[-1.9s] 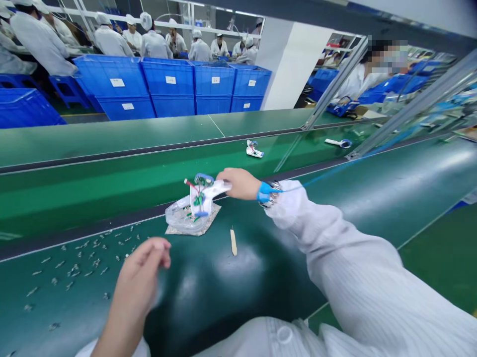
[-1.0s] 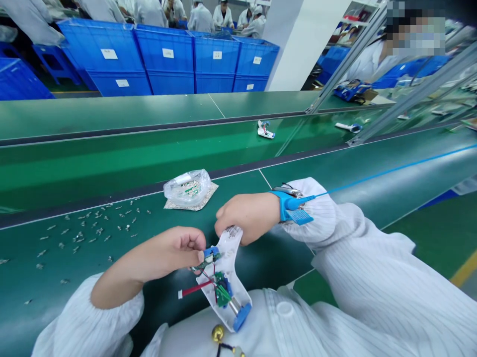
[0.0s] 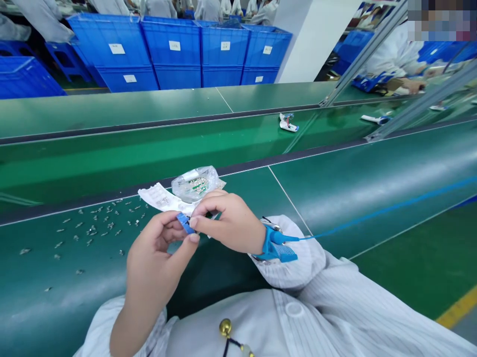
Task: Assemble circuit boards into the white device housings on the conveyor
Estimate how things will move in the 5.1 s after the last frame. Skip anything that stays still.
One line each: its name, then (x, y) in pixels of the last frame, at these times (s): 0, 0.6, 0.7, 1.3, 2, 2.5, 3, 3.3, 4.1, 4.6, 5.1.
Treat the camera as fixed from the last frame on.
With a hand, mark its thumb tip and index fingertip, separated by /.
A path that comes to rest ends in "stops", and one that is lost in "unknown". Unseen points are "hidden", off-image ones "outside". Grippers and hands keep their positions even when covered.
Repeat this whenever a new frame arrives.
white device housing with wired circuit boards: (177, 210) (194, 212) (193, 217) (191, 225) (183, 191) (190, 187) (203, 221) (206, 241) (209, 255) (207, 251) (207, 247)
left hand: (197, 231)/(183, 218) (185, 216)/(179, 210) (183, 215)/(181, 211) (181, 220)/(184, 219) (190, 216)/(177, 199) (199, 210)/(182, 186) (193, 213)/(185, 184) (199, 232)/(198, 200) (202, 238)/(203, 209) (197, 239)/(201, 208) (212, 249)/(210, 216)
right hand: (186, 220)/(195, 229) (203, 183)/(194, 178) (203, 193)/(190, 188) (195, 225)/(193, 231) (208, 202)/(195, 207) (228, 188)/(211, 190) (207, 206)/(220, 228) (213, 223)/(233, 243) (221, 230)/(243, 248) (220, 229)/(241, 249) (218, 239)/(241, 249)

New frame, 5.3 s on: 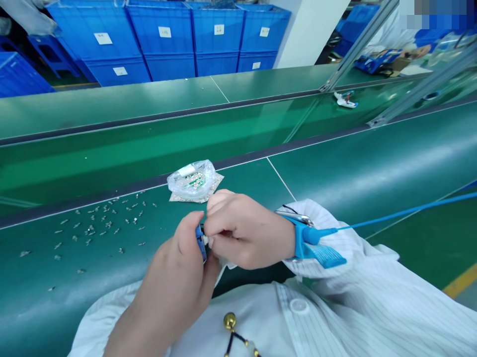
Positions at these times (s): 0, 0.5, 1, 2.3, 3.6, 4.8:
white device housing with wired circuit boards: (207, 246) (264, 120) (321, 130) stops
left hand: (209, 244)/(207, 215) (214, 249)/(216, 224) (234, 250)/(235, 255) (247, 236)/(246, 235) (241, 248)/(237, 245) (140, 227)/(134, 225)
right hand: (217, 236)/(238, 243) (266, 119)/(264, 125) (257, 183)/(259, 181) (258, 183)/(257, 191) (259, 183)/(258, 192) (261, 186)/(261, 191)

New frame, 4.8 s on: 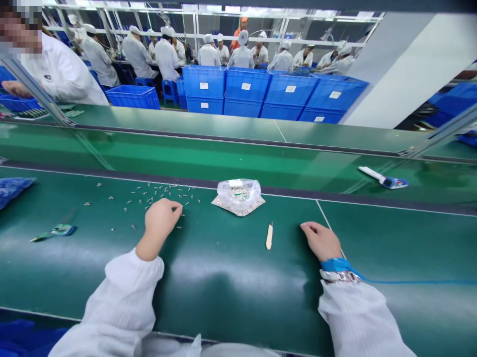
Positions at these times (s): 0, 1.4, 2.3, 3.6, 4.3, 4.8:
small tangle of metal springs: (111, 197) (111, 197) (111, 197) (111, 197) (112, 194) (137, 177)
left hand: (183, 211)/(179, 208) (183, 202)/(179, 196) (230, 188)/(227, 183) (110, 190)/(107, 188) (122, 198)/(121, 194) (148, 184)/(146, 186)
right hand: (303, 224)/(301, 230) (303, 224)/(300, 231) (302, 222)/(298, 231) (310, 230)/(311, 231) (304, 222)/(304, 227) (277, 206)/(274, 212)

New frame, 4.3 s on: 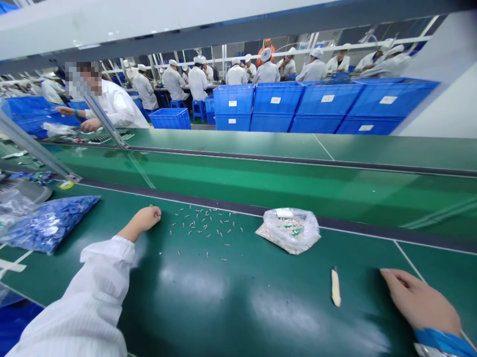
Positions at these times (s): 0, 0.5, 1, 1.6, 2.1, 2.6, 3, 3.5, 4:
small tangle of metal springs: (159, 214) (208, 219) (431, 274) (368, 264) (358, 264) (353, 267) (351, 266) (348, 268) (344, 269)
left hand: (164, 215)/(163, 211) (199, 212)/(195, 213) (311, 258)/(316, 267) (307, 267)/(313, 271) (301, 267)/(325, 271) (297, 270)/(320, 273) (304, 265)/(317, 275) (305, 265)/(318, 278) (307, 270)/(317, 285)
right hand: (380, 268)/(379, 274) (353, 252)/(346, 257) (327, 270)/(323, 266) (332, 274)/(330, 272) (325, 278)/(330, 276) (336, 283)/(341, 280) (338, 278)/(343, 279) (334, 277)/(348, 281) (332, 276)/(350, 283)

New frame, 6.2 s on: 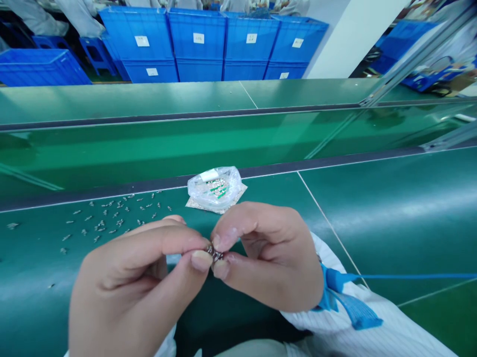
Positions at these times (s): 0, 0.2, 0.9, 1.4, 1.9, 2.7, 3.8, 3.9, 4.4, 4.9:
small tangle of metal springs: (214, 253) (213, 253) (211, 250) (215, 248) (222, 257) (227, 270) (180, 241) (178, 240) hidden hidden
right hand: (207, 262)/(226, 267) (205, 264)/(223, 263) (207, 256)/(217, 261) (199, 279)/(222, 256) (209, 290)/(232, 263) (221, 330)/(244, 276) (219, 240)/(214, 236) (206, 253)/(198, 252) (194, 229)/(186, 223) (193, 237)/(193, 238)

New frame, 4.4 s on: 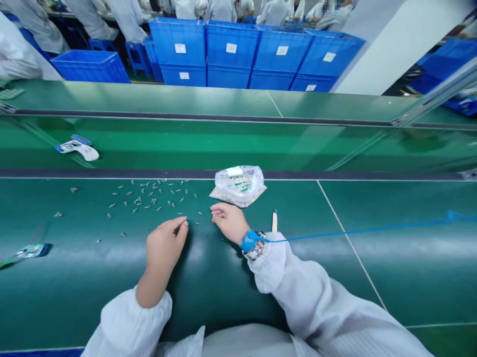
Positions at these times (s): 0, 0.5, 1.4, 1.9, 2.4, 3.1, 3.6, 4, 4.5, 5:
small tangle of metal springs: (58, 214) (58, 214) (61, 205) (63, 199) (104, 202) (252, 220) (263, 220) (264, 203) (253, 211) (257, 206)
left hand: (183, 223)/(187, 220) (79, 225)/(73, 227) (73, 212)/(67, 209) (62, 196)/(63, 195) (112, 197)/(110, 191) (234, 233)/(245, 214) (245, 233)/(256, 210) unknown
right hand: (214, 217)/(208, 211) (214, 222)/(213, 224) (214, 221)/(214, 227) (214, 221)/(213, 227) (212, 217)/(211, 223) (233, 230)/(239, 213) (259, 216)/(245, 218) (247, 219)/(252, 208) (234, 217)/(241, 226) (246, 207)/(246, 217)

